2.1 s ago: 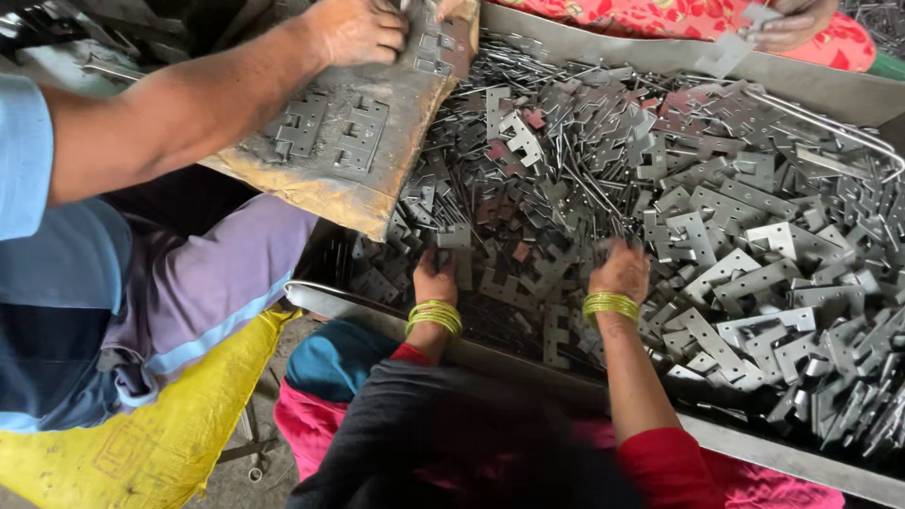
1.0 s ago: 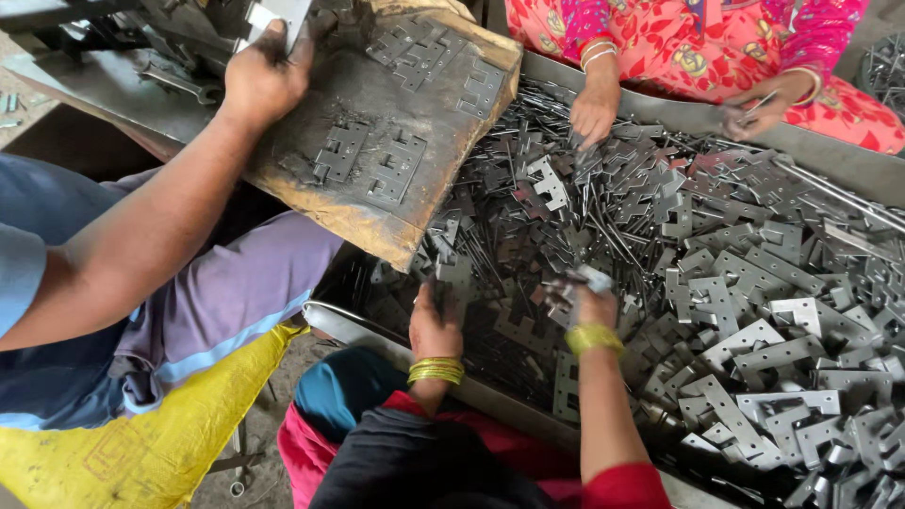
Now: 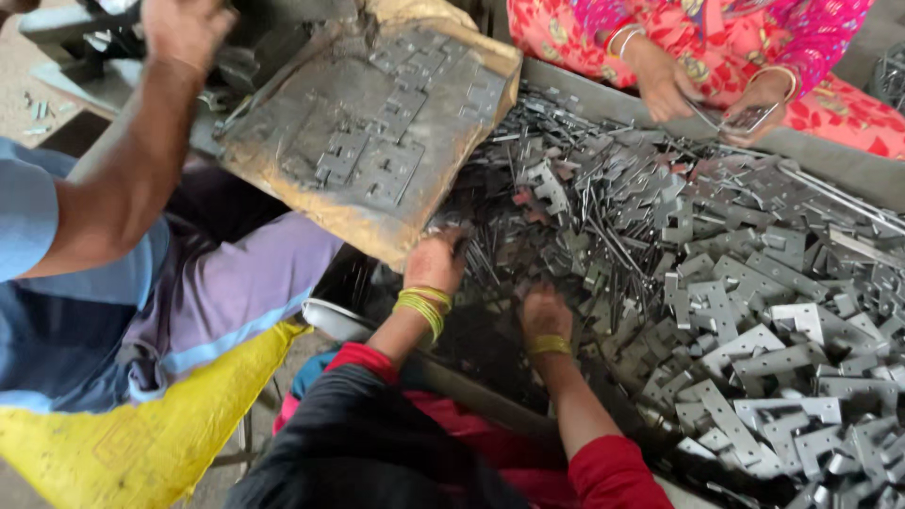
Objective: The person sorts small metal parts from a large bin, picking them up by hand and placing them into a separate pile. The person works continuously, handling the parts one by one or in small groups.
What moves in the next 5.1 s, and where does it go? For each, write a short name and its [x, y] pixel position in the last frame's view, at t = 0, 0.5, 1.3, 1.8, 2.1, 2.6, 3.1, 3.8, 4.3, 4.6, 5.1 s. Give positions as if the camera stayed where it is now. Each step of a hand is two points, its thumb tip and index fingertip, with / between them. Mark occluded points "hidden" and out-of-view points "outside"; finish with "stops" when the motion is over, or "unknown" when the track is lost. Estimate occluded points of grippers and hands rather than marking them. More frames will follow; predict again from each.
steel hinge: [577, 320] [573, 331] [571, 336] [579, 335] [572, 336] [550, 344] [519, 304] [471, 285] [492, 288] [490, 285] [472, 274]
steel hinge: hidden hidden hidden hidden hidden hidden hidden [583, 312] [572, 320] [566, 324] [556, 318]
left hand: [457, 240]/[458, 225] [460, 267]/[453, 272] [506, 251]/[505, 256] [513, 286]/[513, 282] [504, 287]/[486, 281] [556, 293]/[526, 272] [517, 309]/[508, 291] [467, 284]/[460, 269] [479, 294]/[472, 277] [480, 286]/[468, 266] [469, 280]/[454, 253]
right hand: [536, 297]/[546, 296] [578, 323]/[573, 330] [584, 318]/[574, 323] [580, 327]/[573, 327] [573, 322]/[575, 334] [583, 317]/[562, 326] [536, 299]/[527, 305] [560, 293]/[568, 282] [546, 288]/[556, 289] [571, 291]/[576, 290] [543, 311]/[549, 317]

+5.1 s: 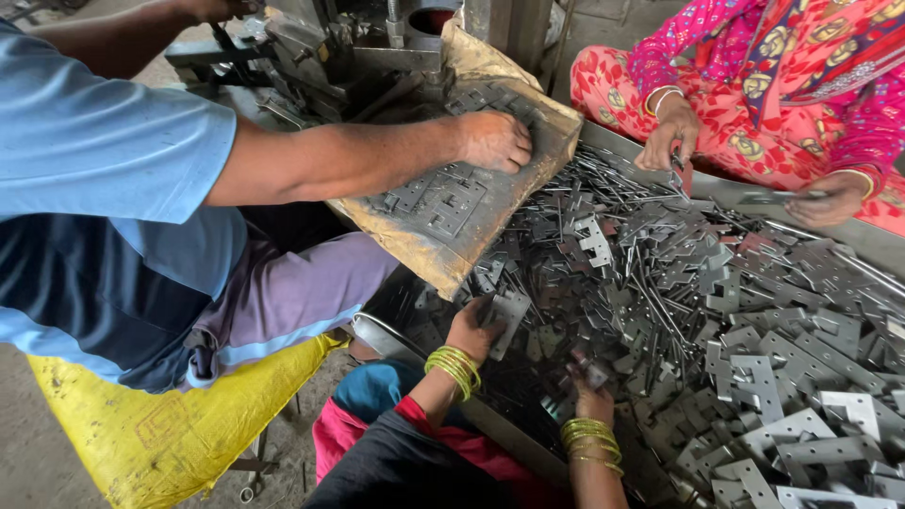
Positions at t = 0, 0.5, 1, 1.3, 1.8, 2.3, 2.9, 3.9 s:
steel hinge: [506, 318] [507, 272] [454, 177] [461, 164] hidden hidden hidden hidden
steel hinge: [587, 375] [582, 374] [580, 380] [592, 366] [619, 393] [582, 407] [637, 425] [674, 476]
left hand: [505, 323]/[493, 295] [509, 272]/[496, 245] [464, 195]/[457, 174] [479, 312]/[478, 303] [445, 297]/[438, 279] [449, 303]/[436, 275] [499, 311]/[478, 277] [567, 348]/[569, 340]
right hand: [574, 366]/[579, 373] [567, 371]/[573, 386] [566, 374]/[570, 381] [571, 366]/[572, 366] [602, 391]/[603, 380] [578, 403]/[593, 397] [624, 416]/[630, 409] [690, 459]/[686, 442]

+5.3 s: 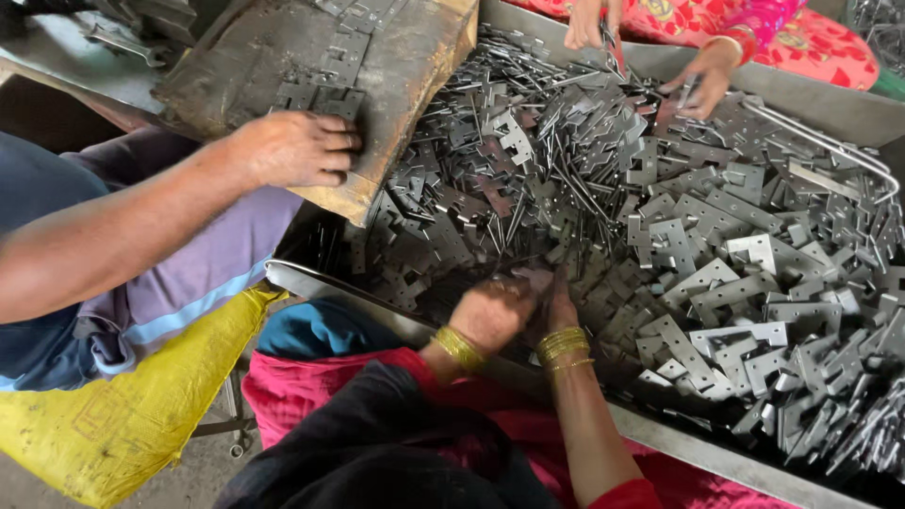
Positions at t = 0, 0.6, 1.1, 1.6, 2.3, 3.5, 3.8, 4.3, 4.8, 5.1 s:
steel hinge: [534, 279] [454, 255] [460, 264] [464, 265] [343, 120] hidden hidden hidden hidden hidden
steel hinge: hidden hidden [630, 299] [620, 290] [606, 277] [537, 289] [507, 276] [503, 280] [450, 240] [462, 240]
left hand: [516, 303]/[523, 293] [445, 262]/[443, 247] [448, 271]/[452, 259] [450, 277]/[454, 269] [428, 204]/[418, 182] [468, 250]/[465, 233] [488, 294]/[471, 256] [494, 289]/[494, 276] [445, 249]/[444, 241] [456, 246]/[453, 238]
right hand: [555, 269]/[523, 273] [557, 296]/[574, 295] [633, 279]/[645, 284] [536, 264]/[553, 251] [638, 253]/[614, 253] [530, 274]/[543, 286] [501, 265]/[503, 263] [513, 262]/[504, 276] [593, 308]/[605, 280] [534, 289]/[550, 283]

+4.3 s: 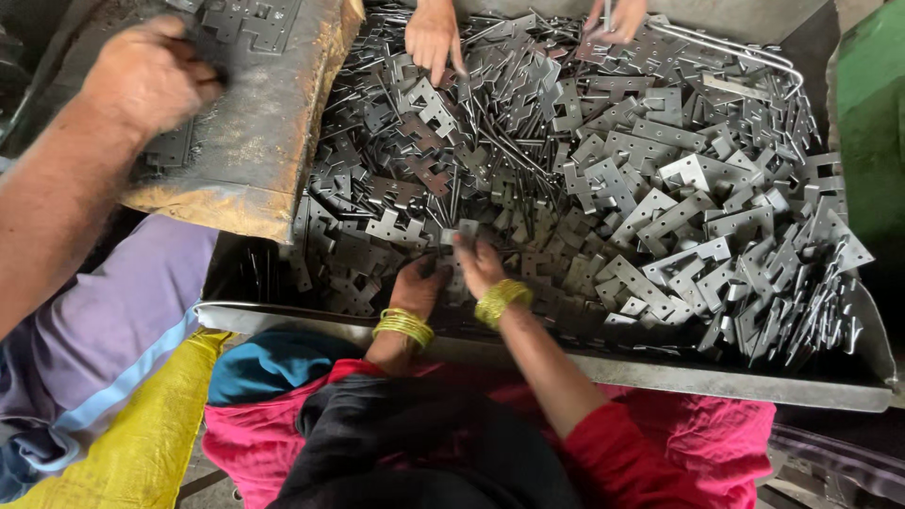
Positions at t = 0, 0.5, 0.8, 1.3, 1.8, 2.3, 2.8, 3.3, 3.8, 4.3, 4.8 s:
steel hinge: [455, 254] [390, 228] [403, 225] [332, 138] [227, 118] [227, 118] hidden hidden hidden hidden hidden
steel hinge: hidden [563, 241] [550, 251] [531, 264] [515, 257] [510, 252] [498, 259] [431, 233] [426, 247] [415, 243] [207, 106]
left hand: [449, 266]/[446, 253] [388, 238]/[386, 230] [398, 233]/[394, 225] [331, 169]/[307, 149] [355, 175]/[349, 171] [435, 241]/[435, 233] [476, 221]/[450, 208] [436, 241]/[416, 222] [433, 251]/[428, 239] [420, 256]/[414, 243] [239, 124]/[181, 89]
right hand: [461, 234]/[456, 250] [548, 260]/[553, 230] [489, 254]/[503, 245] [536, 246]/[527, 252] [490, 262]/[520, 257] [485, 259]/[502, 257] [517, 242]/[501, 259] [454, 229]/[453, 222] [550, 270]/[541, 263] [489, 235]/[505, 228] [534, 232]/[544, 227]

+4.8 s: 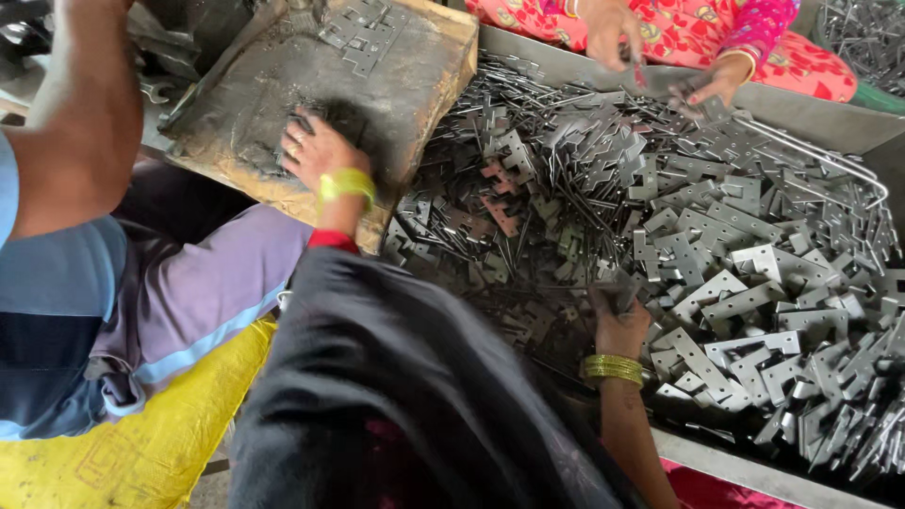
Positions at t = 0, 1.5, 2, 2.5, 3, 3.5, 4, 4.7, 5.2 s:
steel hinge: [615, 290] [477, 275] [483, 272] [478, 261] [361, 102] [353, 115] [353, 115] hidden hidden
steel hinge: hidden hidden [670, 311] [578, 251] [570, 326] [557, 324] [552, 308] [489, 275] [398, 110]
left hand: [345, 145]/[307, 108] [490, 278]/[486, 262] [474, 286]/[457, 264] [478, 279]/[453, 256] [375, 112]/[366, 94] [498, 251]/[496, 247] [542, 291]/[540, 270] [492, 280]/[479, 256] [396, 133]/[380, 120]
right hand: [588, 290]/[597, 287] [649, 303]/[656, 313] [670, 283]/[662, 283] [570, 273]/[575, 268] [578, 308]/[575, 313] [564, 305]/[571, 316] [567, 290]/[540, 295] [600, 327]/[591, 314] [533, 318]/[545, 308]

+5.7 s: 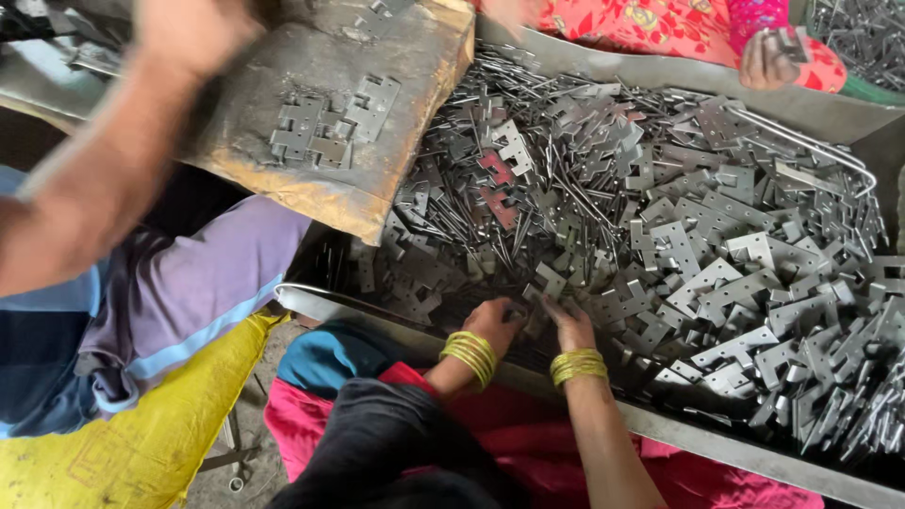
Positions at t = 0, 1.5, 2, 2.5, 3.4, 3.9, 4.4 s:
steel hinge: [540, 294] [513, 289] [489, 265] [372, 115] [366, 126] stops
steel hinge: hidden hidden hidden [644, 279] [582, 301] [528, 296] [513, 286]
left hand: [529, 322]/[522, 313] [510, 292]/[495, 272] [489, 267]/[469, 239] [382, 138]/[361, 95] [454, 258]/[454, 254] [442, 254]/[448, 228] [499, 257]/[498, 249]
right hand: [543, 294]/[545, 290] [519, 277]/[518, 284] [623, 292]/[634, 284] [669, 276]/[665, 272] [568, 276]/[558, 292] [521, 296]/[529, 297] [540, 273]/[521, 289]

